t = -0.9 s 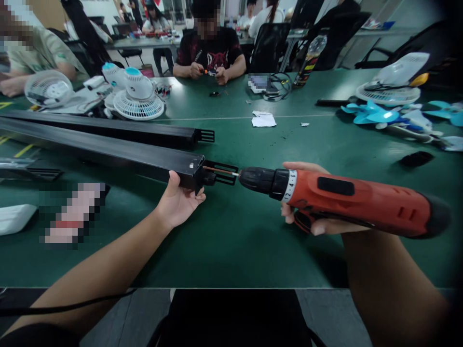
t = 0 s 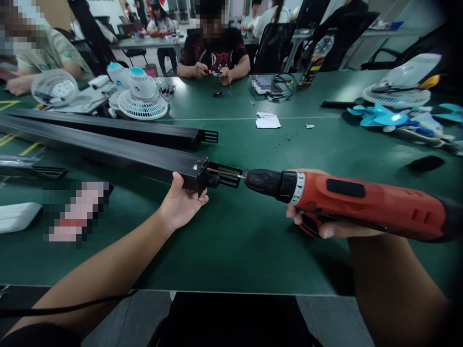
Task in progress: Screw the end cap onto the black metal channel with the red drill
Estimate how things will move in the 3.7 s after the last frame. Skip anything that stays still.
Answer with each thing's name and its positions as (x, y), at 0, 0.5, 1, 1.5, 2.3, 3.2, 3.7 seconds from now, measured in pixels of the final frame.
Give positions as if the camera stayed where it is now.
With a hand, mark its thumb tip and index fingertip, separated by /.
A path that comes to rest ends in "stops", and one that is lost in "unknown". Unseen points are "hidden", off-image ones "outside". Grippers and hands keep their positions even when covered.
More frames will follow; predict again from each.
left hand: (186, 172)/(201, 174) (181, 163)/(200, 176) (182, 162)/(200, 174) (179, 163)/(198, 173) (177, 159)/(198, 172) (179, 162)/(199, 172) (179, 163)/(199, 172)

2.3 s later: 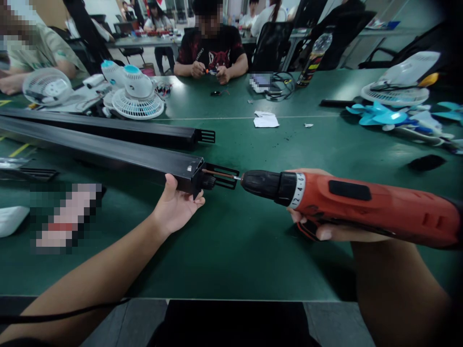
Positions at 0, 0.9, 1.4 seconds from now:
right hand: (307, 237)/(286, 185) (315, 244)/(285, 179) (310, 240)/(286, 189)

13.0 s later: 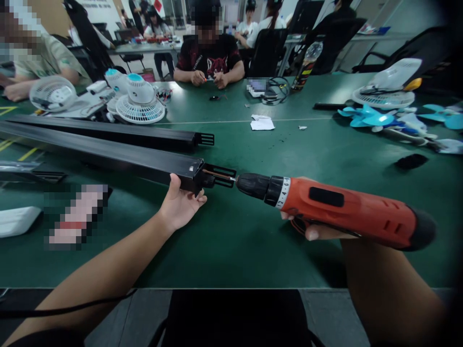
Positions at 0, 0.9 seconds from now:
right hand: (295, 235)/(278, 219) (300, 225)/(285, 213)

